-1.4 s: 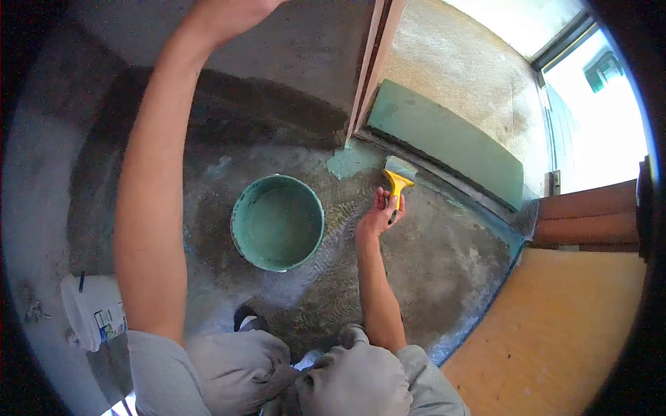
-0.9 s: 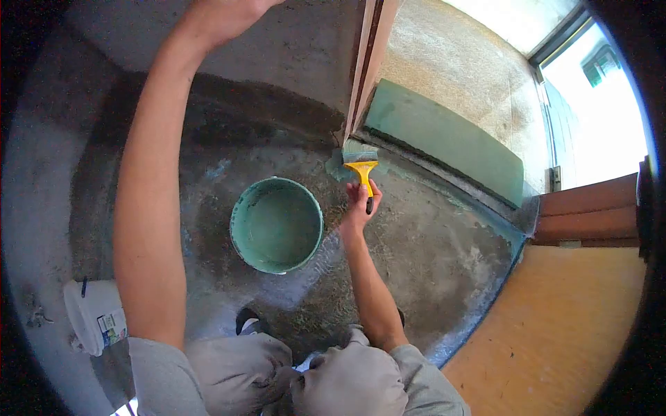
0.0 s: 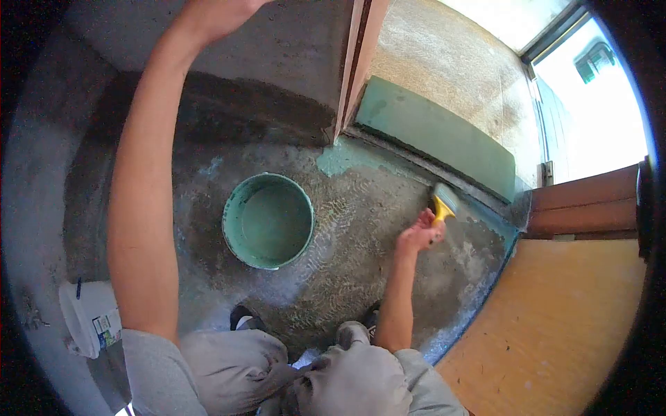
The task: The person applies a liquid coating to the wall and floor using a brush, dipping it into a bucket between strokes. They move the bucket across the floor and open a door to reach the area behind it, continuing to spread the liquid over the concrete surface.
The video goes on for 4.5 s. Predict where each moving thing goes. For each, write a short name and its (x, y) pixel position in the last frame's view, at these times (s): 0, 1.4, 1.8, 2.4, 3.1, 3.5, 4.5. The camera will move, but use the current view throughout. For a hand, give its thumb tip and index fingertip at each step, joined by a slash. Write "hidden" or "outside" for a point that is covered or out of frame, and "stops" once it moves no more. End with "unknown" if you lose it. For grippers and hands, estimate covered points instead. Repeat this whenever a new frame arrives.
yellow-handled paintbrush: (442, 209) (360, 172) (341, 164) (369, 196) (289, 240) (267, 237) (279, 225)
right hand: (442, 221)/(440, 217) (366, 200)/(358, 184) (339, 186)/(338, 172) (373, 216)/(376, 204) (316, 278)/(296, 260) (298, 268)/(279, 254) (295, 256)/(293, 238)

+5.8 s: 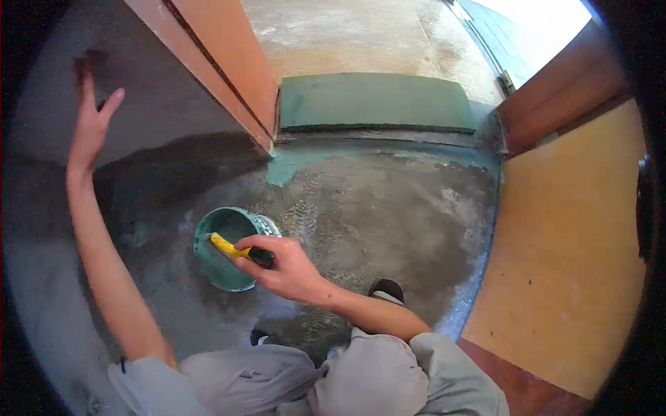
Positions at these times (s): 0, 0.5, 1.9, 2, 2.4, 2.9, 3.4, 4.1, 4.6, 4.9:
yellow-handled paintbrush: (228, 248) (227, 249) (215, 246) (218, 244) (214, 261) (217, 259) (218, 246) (209, 252) (205, 256) (201, 265)
left hand: (116, 87)/(90, 59) (108, 92)/(89, 62) outside/(204, 408) outside/(190, 385) (211, 376)/(183, 328) (78, 157)/(50, 129) (106, 73)/(78, 74) (103, 90)/(72, 86) stops
right hand: (240, 262)/(241, 248) (239, 265)/(239, 250) (223, 251)/(223, 237) (221, 249)/(224, 237) (218, 266)/(212, 254) (238, 268)/(223, 264) (229, 237)/(229, 226) (231, 278)/(213, 263) (219, 283)/(208, 272) (210, 270)/(212, 257)

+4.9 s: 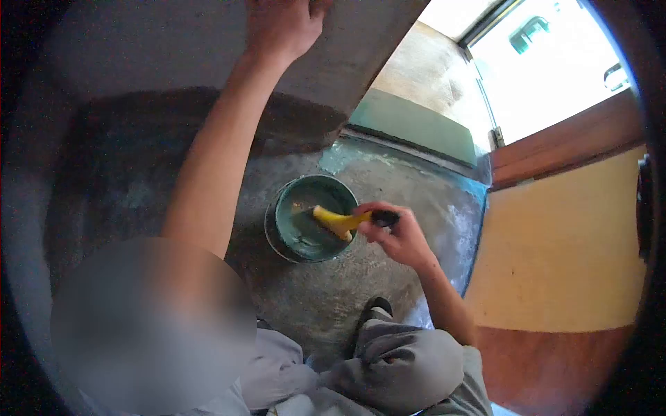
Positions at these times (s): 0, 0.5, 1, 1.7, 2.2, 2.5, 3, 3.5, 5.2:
yellow-handled paintbrush: (338, 223) (356, 225) (424, 212) (391, 190) (381, 230) (379, 253) (344, 268) (424, 210) hidden
left hand: outside (334, 7)/outside (328, 9)/outside (336, 11)/outside stops
right hand: (362, 226)/(358, 215) (394, 222)/(379, 228) (449, 225)/(440, 222) (391, 197)/(395, 190) (384, 251)/(377, 239) (378, 276)/(373, 261) (349, 283)/(351, 271) (428, 219)/(432, 214) unknown

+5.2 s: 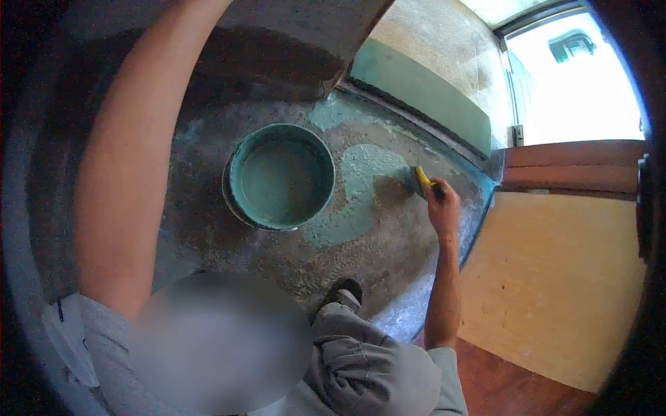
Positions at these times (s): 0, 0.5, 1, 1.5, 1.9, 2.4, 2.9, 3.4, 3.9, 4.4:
yellow-handled paintbrush: hidden hidden (392, 234) (388, 232) (380, 230) (367, 233) (328, 227) (334, 231) (383, 243) (396, 234)
green bucket with wire handle: (279, 177) (279, 177) (279, 177) (279, 177) (277, 176) (274, 177) (214, 179) stops

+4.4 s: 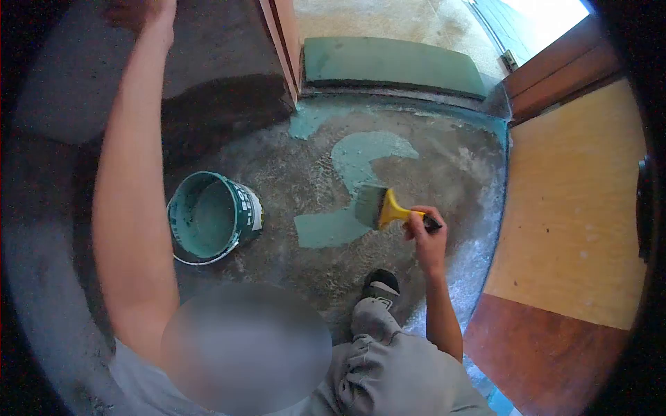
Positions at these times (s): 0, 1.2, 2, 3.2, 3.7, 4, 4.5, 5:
yellow-handled paintbrush: (392, 210) (383, 133) (353, 178) (430, 201) (458, 217) (460, 197) (464, 165) (412, 167)
right hand: (412, 214)/(411, 211) (398, 130)/(399, 127) (359, 203)/(352, 190) (458, 224)/(453, 213) (491, 227)/(482, 221) (467, 202)/(468, 202) (476, 165)/(476, 169) (437, 182)/(439, 179)

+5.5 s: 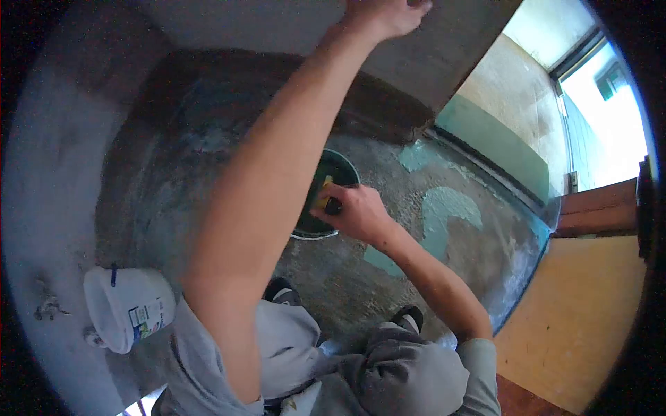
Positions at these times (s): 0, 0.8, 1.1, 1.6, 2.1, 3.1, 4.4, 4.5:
yellow-handled paintbrush: (326, 194) (388, 185) (414, 190) (442, 239) (510, 277) (471, 318) (495, 291) (478, 301)
left hand: (426, 2)/outside (418, 10)/outside (417, 10)/outside (394, 4)/outside outside outside outside outside
right hand: (320, 211)/(325, 198) (426, 167)/(421, 187) (455, 171)/(447, 188) (466, 249)/(454, 247) (509, 288)/(513, 286) (469, 330)/(475, 327) (487, 307)/(493, 305) (473, 313)/(481, 310)

